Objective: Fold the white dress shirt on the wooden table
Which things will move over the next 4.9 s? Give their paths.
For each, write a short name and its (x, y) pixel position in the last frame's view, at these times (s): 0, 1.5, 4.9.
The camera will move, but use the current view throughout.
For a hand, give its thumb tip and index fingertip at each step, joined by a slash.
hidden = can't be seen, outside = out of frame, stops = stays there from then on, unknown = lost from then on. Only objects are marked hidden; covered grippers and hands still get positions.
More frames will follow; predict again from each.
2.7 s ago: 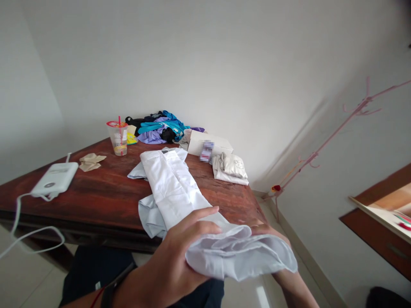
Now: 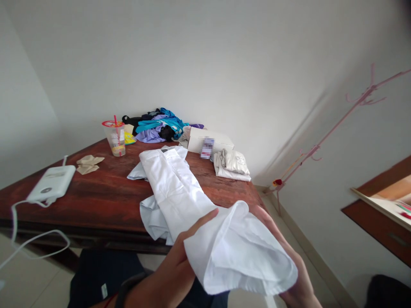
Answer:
white dress shirt: (189, 210) (203, 224) (187, 211)
left hand: (222, 248)/(230, 214) (189, 221)/(198, 206) (190, 288)/(213, 285)

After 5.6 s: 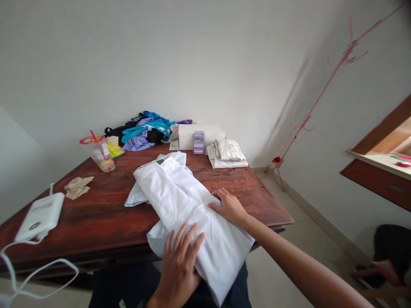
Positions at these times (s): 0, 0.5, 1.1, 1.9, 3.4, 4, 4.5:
white dress shirt: (189, 212) (191, 211) (183, 202) (177, 197) (168, 194) (164, 194) (163, 193)
left hand: (196, 254)/(204, 234) (199, 245)/(196, 229) (180, 229)/(186, 220) (150, 217)/(161, 230) (161, 175)/(159, 161) (169, 181)/(167, 168) (167, 178)/(167, 167)
right hand: (210, 204)/(212, 197) (237, 202)/(227, 194) (226, 219)/(219, 194) (207, 191)/(213, 200) (176, 172)/(180, 169) (159, 193)/(158, 179) (151, 214)/(157, 190)

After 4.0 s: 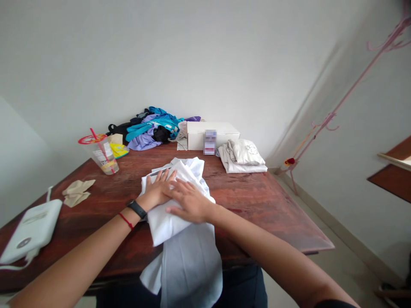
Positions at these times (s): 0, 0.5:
right hand: (169, 206)/(167, 187) (160, 233)/(165, 200)

